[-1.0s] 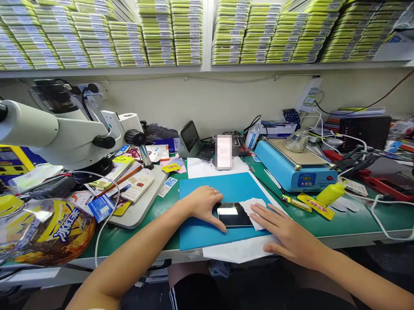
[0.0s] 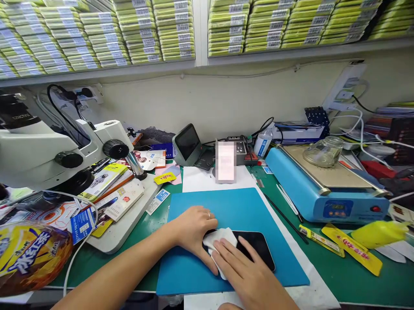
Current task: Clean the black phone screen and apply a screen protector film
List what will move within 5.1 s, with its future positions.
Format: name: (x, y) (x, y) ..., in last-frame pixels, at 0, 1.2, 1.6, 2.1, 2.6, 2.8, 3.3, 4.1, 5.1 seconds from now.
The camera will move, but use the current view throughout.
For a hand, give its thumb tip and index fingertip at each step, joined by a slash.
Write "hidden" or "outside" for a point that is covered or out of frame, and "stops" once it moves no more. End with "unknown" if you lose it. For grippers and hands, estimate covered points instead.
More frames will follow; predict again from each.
white cleaning wipe: (220, 245) (219, 243) (227, 250) (251, 252) (252, 258) (248, 241) (249, 242) (256, 260) (255, 262)
left hand: (218, 281)/(206, 234) (218, 278)/(205, 235) (221, 269)/(205, 234) (219, 236)/(205, 233) (212, 231)/(203, 230) (212, 232)/(203, 231) (209, 236)/(204, 233) (210, 233)/(211, 234) (205, 217)/(212, 222)
right hand: outside/(209, 253) (202, 292)/(204, 244) (221, 278)/(216, 241) (249, 284)/(239, 243) (251, 297)/(243, 250) (244, 278)/(241, 234) (239, 276)/(239, 237) (251, 298)/(245, 253) (251, 301)/(243, 256)

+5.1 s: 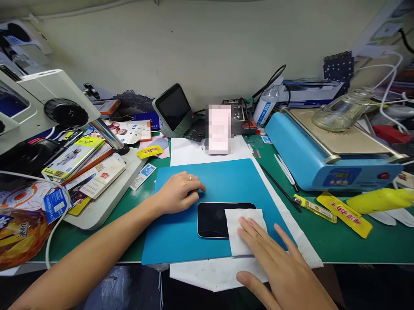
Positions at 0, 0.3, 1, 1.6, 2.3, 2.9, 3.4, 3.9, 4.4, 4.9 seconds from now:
white cleaning wipe: (246, 232) (220, 211) (215, 214) (208, 218) (239, 212) (254, 227) (253, 238) (259, 240) (232, 216) (204, 219)
left hand: (195, 190)/(203, 194) (198, 192)/(206, 196) (198, 192)/(206, 196) (198, 192)/(207, 196) (202, 193)/(208, 196) (203, 194)/(207, 196) (202, 194)/(207, 196) (203, 195)/(208, 197) (204, 192)/(209, 193) (202, 192)/(209, 192)
right hand: (238, 266)/(233, 226) (206, 235)/(207, 207) (200, 245)/(203, 209) (194, 250)/(196, 213) (219, 243)/(229, 208) (242, 249)/(243, 221) (250, 257)/(245, 231) (253, 263)/(246, 236) (213, 237)/(221, 209) (207, 236)/(195, 219)

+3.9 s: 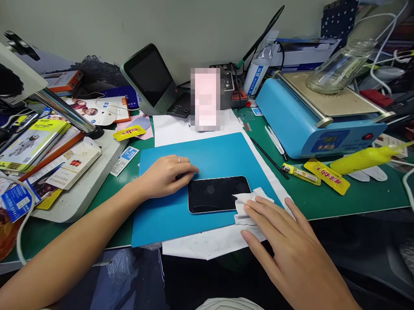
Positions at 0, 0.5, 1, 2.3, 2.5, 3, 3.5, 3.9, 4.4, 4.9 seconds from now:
white cleaning wipe: (252, 208) (225, 190) (197, 195) (216, 155) stops
left hand: (194, 172)/(199, 174) (195, 169)/(201, 170) (193, 169)/(200, 169) (183, 167)/(191, 168) (183, 169)/(191, 170) (183, 169)/(191, 171) (184, 169)/(192, 172) (184, 169)/(194, 171) stops
right hand: (247, 230)/(240, 206) (206, 211)/(214, 185) (200, 211)/(187, 196) (183, 218)/(186, 182) (183, 216)/(187, 184) stops

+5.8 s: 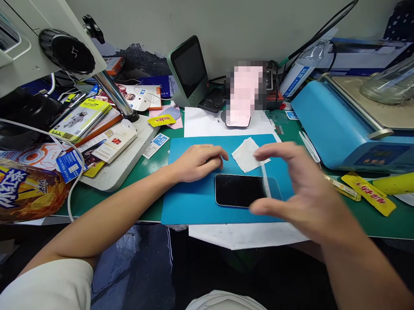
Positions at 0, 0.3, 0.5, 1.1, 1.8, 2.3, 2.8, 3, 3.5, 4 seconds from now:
white cleaning wipe: (249, 155) (249, 155) (249, 155) (249, 155) (254, 152) (260, 179) (256, 177) (258, 175) (265, 173) (305, 178)
clear black-edged screen protector: (285, 180) (307, 162) (276, 161) (248, 158) (250, 170) (237, 176) (237, 176) (237, 177) (237, 177) (236, 154)
left hand: (220, 159)/(228, 163) (235, 189)/(240, 153) (234, 198)/(245, 149) (233, 180)/(235, 145) (231, 187)/(237, 155) (229, 193)/(234, 166) (229, 193)/(233, 167) (230, 193)/(233, 166) (229, 192)/(233, 165) (228, 167)/(228, 143)
right hand: (244, 201)/(253, 153) outside/(331, 119) (339, 167)/(299, 129) (295, 146)/(279, 132) (263, 142)/(262, 148) (257, 197)/(245, 184) (253, 200)/(244, 183) (263, 194)/(253, 182) (265, 193)/(255, 175) (317, 181)/(312, 174)

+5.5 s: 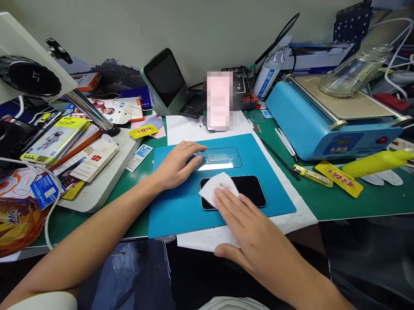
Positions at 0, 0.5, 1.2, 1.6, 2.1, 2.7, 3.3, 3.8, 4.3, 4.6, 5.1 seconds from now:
white cleaning wipe: (218, 189) (224, 178) (234, 177) (238, 177) (244, 178) (243, 179) (245, 186) (247, 187) (247, 187) (245, 184) (251, 186)
left hand: (201, 157)/(209, 151) (213, 200)/(225, 160) (215, 205)/(224, 170) (217, 209)/(223, 178) (216, 207)/(220, 180) (216, 209)/(214, 180) stops
right hand: (213, 248)/(211, 199) (206, 230)/(212, 182) (213, 228)/(219, 183) (228, 218)/(230, 179) (233, 218)/(236, 179) (230, 219)/(233, 180) (230, 212)/(233, 185) (232, 210)/(233, 185) (233, 208)/(233, 183) (232, 208)/(234, 183) (237, 208)/(238, 183)

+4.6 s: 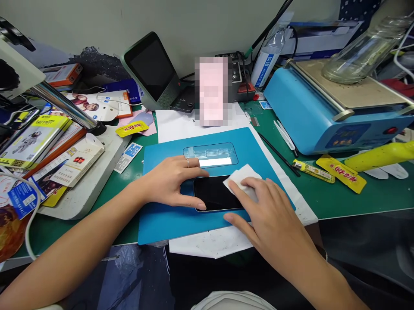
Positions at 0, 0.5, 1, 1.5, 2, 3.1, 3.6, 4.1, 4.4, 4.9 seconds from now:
white cleaning wipe: (242, 183) (249, 184) (250, 184) (244, 180) (247, 182) (265, 193) (267, 193) (264, 190) stops
right hand: (228, 209)/(230, 182) (233, 208)/(234, 182) (233, 205)/(234, 181) (231, 202)/(232, 179) (233, 202)/(232, 179) (254, 220)/(250, 192) (257, 220)/(251, 193) (255, 216)/(249, 191) (259, 215)/(250, 191) (257, 213)/(248, 188)

